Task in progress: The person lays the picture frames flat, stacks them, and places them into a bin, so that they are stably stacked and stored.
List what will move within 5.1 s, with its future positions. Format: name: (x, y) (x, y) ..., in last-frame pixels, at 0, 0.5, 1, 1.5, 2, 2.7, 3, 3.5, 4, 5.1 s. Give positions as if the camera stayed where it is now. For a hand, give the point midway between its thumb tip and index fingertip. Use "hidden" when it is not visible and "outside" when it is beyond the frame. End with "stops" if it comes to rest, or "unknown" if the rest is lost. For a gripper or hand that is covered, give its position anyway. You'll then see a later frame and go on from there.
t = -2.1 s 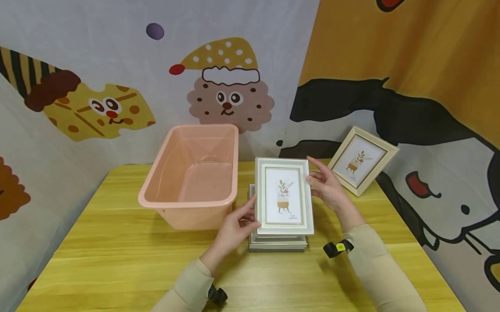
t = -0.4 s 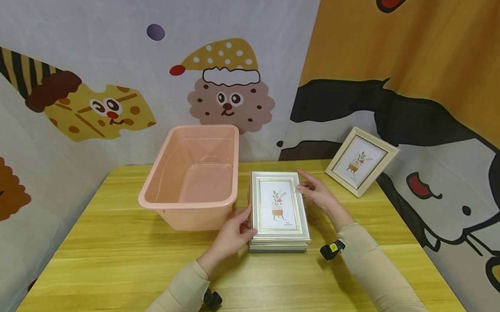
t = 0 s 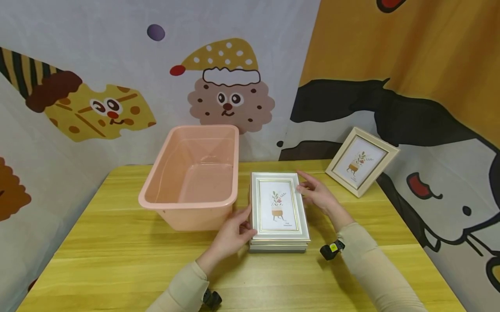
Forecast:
left hand: (255, 218) (255, 219) (255, 220) (256, 220) (256, 221) (255, 221) (257, 223) (261, 222) (263, 222) (274, 215)
right hand: (299, 179) (298, 181) (298, 183) (298, 188) (298, 193) (298, 194) (300, 196) (322, 194) (347, 192) (402, 175)

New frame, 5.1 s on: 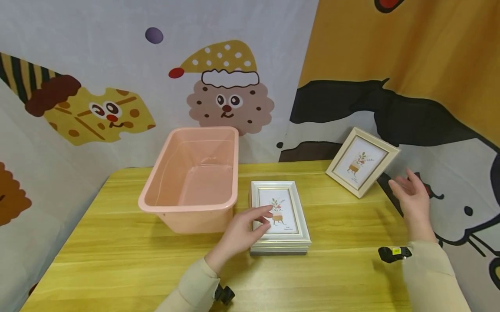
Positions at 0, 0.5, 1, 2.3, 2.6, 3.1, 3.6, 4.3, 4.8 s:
beige wooden picture frame: (361, 162) (361, 162) (361, 162) (358, 175) (354, 175) (347, 178) (345, 191) (341, 184) (334, 177)
left hand: (274, 217) (280, 214) (284, 212) (289, 195) (288, 187) (291, 181) (296, 181) (297, 189) (305, 196)
right hand: (403, 176) (402, 161) (395, 155) (400, 162) (396, 158) (387, 157) (376, 162) (372, 159) (368, 159)

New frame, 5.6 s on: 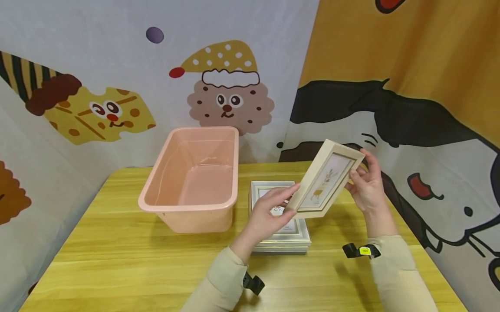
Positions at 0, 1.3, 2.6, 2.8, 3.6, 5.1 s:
beige wooden picture frame: (325, 179) (299, 187) (287, 199) (286, 200) (281, 204) (278, 207)
left hand: (299, 199) (273, 205) (262, 214) (261, 215) (257, 217) (255, 220)
right hand: (358, 160) (329, 161) (312, 168) (311, 170) (304, 176) (298, 182)

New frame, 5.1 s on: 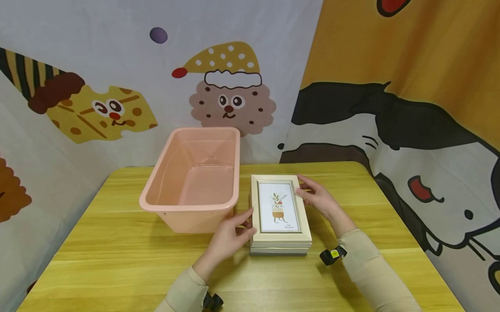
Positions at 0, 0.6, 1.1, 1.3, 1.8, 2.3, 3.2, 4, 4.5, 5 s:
left hand: (256, 220) (256, 220) (257, 221) (256, 220) (258, 218) (262, 220) (260, 213) stops
right hand: (299, 183) (298, 184) (300, 188) (303, 191) (305, 204) (303, 212) stops

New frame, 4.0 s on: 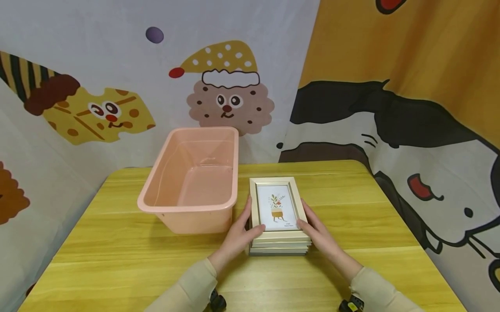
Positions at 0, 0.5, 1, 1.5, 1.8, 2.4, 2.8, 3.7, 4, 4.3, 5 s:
beige wooden picture frame: (277, 208) (278, 208) (278, 208) (278, 208) (279, 208) (285, 204) (290, 195) (291, 175) (287, 167) (278, 156) (245, 146)
stack of pale and gray picture frames: (279, 251) (279, 251) (279, 252) (279, 251) (281, 252) (286, 249) (292, 243) (293, 228) (289, 221) (279, 212) (247, 202)
left hand: (258, 210) (258, 211) (258, 210) (258, 210) (259, 211) (264, 206) (269, 198) (268, 178) (263, 169) (251, 158) (218, 146)
right hand: (300, 210) (301, 209) (301, 209) (301, 209) (302, 209) (309, 206) (317, 199) (321, 179) (318, 169) (308, 157) (275, 145)

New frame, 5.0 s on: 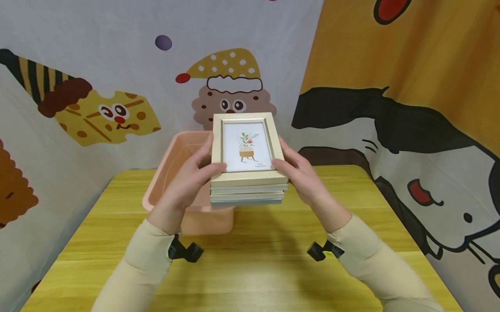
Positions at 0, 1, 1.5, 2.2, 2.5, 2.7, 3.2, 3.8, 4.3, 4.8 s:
beige wooden picture frame: (247, 146) (201, 143) (197, 149) (196, 157) (196, 158) (197, 158) (197, 158) (198, 157) (199, 158) (204, 179)
stack of pale and gray picture frames: (248, 200) (201, 194) (196, 197) (193, 201) (193, 201) (194, 201) (193, 200) (194, 199) (194, 198) hidden
left hand: (221, 146) (174, 145) (171, 149) (172, 157) (173, 158) (175, 159) (177, 158) stops
right hand: (276, 147) (230, 143) (224, 147) (222, 154) stops

